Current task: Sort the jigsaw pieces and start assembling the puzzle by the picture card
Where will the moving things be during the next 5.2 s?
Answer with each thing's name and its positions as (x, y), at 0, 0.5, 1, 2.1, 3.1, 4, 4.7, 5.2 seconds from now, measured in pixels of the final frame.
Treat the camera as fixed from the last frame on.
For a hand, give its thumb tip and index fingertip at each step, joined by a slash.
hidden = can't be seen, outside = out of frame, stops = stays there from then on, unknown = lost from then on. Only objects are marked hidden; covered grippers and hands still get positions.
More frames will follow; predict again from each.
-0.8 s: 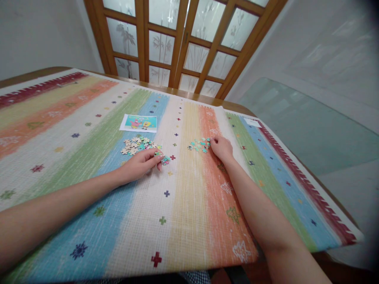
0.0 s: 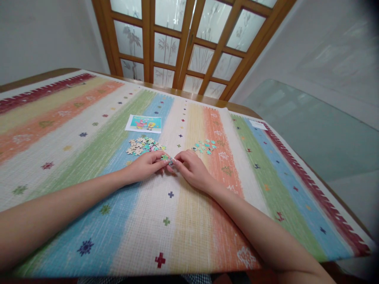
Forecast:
turquoise jigsaw piece: (174, 160) (184, 152) (180, 156) (181, 155) hidden hidden hidden hidden
turquoise jigsaw piece: hidden hidden hidden hidden hidden hidden (142, 140) (168, 157)
left hand: (171, 162)/(170, 168) (169, 159)/(176, 158) (170, 159)/(166, 162) (169, 157)/(167, 162) (166, 174)/(163, 176) (144, 146)/(134, 147) (143, 138)/(135, 143) (169, 157)/(160, 168)
right hand: (173, 162)/(176, 167) (186, 151)/(188, 160) (181, 155)/(182, 163) (183, 151)/(186, 159) (208, 138)/(206, 142) (201, 145)/(199, 149) (200, 145)/(199, 149) (172, 162)/(172, 167)

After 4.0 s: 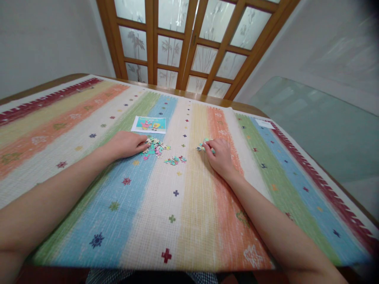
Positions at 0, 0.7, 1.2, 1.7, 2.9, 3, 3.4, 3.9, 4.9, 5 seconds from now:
turquoise jigsaw piece: hidden (147, 141) (173, 157) (175, 158) (205, 139) (206, 139) hidden hidden hidden hidden
left hand: (149, 146)/(140, 147) (148, 138)/(140, 144) (174, 157)/(165, 167) (173, 155)/(167, 166) (172, 156)/(170, 166) (172, 156)/(170, 165) (175, 162)/(171, 171) (148, 134)/(138, 141) (150, 142)/(148, 141) (151, 141)/(146, 141)
right hand: (205, 145)/(204, 149) (205, 145)/(203, 149) (177, 162)/(177, 166) (178, 161)/(177, 166) (208, 139)/(206, 142) (210, 139)/(208, 140) (207, 144)/(202, 142) stops

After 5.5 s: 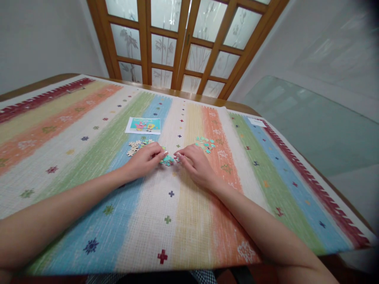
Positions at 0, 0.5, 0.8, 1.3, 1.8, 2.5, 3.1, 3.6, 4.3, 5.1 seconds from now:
turquoise jigsaw piece: (165, 153) (175, 157) (199, 141) (215, 152) (214, 153) (214, 153) (214, 153) (214, 153) (214, 153) hidden
turquoise jigsaw piece: hidden hidden hidden hidden hidden hidden hidden hidden (147, 152) (160, 150)
left hand: (167, 153)/(159, 162) (164, 152)/(162, 161) (157, 149)/(155, 158) (157, 151)/(154, 159) (156, 150)/(154, 158) (140, 145)/(138, 145) (142, 156)/(141, 152) (149, 157)/(146, 152) (149, 155)/(146, 152) (161, 154)/(159, 156)
right hand: (178, 156)/(175, 158) (174, 158)/(176, 166) (199, 143)/(201, 152) (217, 150)/(222, 157) (215, 150)/(221, 157) (217, 148)/(220, 154) (217, 149)/(220, 155) (217, 149)/(221, 155) (217, 149)/(220, 155) (182, 156)/(178, 154)

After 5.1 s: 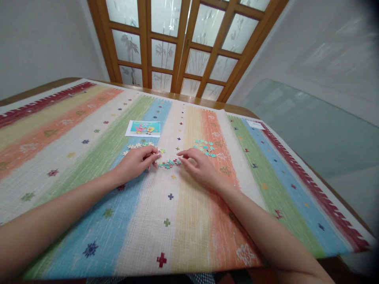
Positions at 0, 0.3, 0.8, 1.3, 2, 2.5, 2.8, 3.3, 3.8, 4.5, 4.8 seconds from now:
turquoise jigsaw piece: (159, 153) (166, 162) (189, 143) (191, 143) (191, 142) (191, 142) (191, 142) (191, 142) (191, 142) hidden hidden
turquoise jigsaw piece: hidden hidden hidden hidden hidden hidden hidden (154, 152) (158, 154) (180, 151) (213, 140)
left hand: (160, 157)/(159, 159) (165, 163)/(166, 159) (158, 156)/(160, 153) (157, 158)/(161, 155) (150, 150)/(152, 148) (150, 157)/(154, 149) (155, 156)/(152, 152) (156, 157)/(152, 152) (158, 160)/(160, 152) (160, 161)/(165, 154) (159, 160)/(164, 154)
right hand: (181, 159)/(177, 157) (167, 166)/(163, 167) (191, 143)/(191, 146) (192, 142)/(192, 146) (177, 153)/(175, 159) (175, 157)/(174, 161) (175, 158)/(174, 162) (174, 158)/(174, 163) (171, 163)/(169, 162) (182, 152)/(182, 153) (215, 138)/(213, 141)

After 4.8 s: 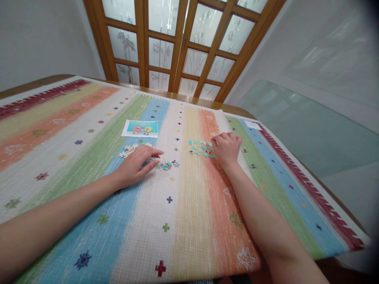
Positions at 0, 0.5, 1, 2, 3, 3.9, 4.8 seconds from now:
turquoise jigsaw piece: hidden hidden hidden (144, 154) (161, 159) (205, 140) hidden
left hand: (157, 161)/(162, 155) (156, 160)/(161, 154) (137, 136)/(143, 135) (147, 158)/(142, 156) (158, 157)/(155, 163) (148, 145)/(149, 149) (150, 171)/(138, 165)
right hand: (214, 139)/(212, 141) (213, 142)/(211, 144) (215, 141)/(212, 141) (217, 137)/(213, 137) (164, 161)/(162, 162) (209, 139)/(208, 141) (208, 139)/(206, 140)

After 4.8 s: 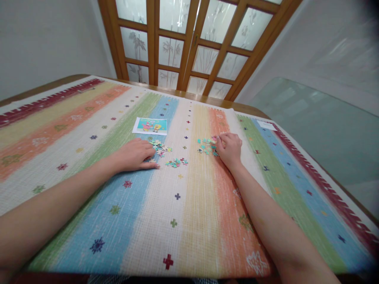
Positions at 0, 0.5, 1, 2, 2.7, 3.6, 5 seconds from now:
turquoise jigsaw piece: hidden hidden hidden hidden hidden (162, 150) (171, 156)
left hand: (159, 168)/(147, 161) (163, 161)/(162, 155) (157, 157)/(161, 146) (152, 144)/(156, 138) (160, 152)/(161, 149) (164, 154)/(161, 148) (171, 157)/(167, 158)
right hand: (218, 138)/(215, 140) (192, 149)/(189, 150) (191, 150)/(188, 152) (191, 150)/(188, 152) (190, 151)/(188, 153) (188, 151)/(185, 154) (172, 160)/(170, 161)

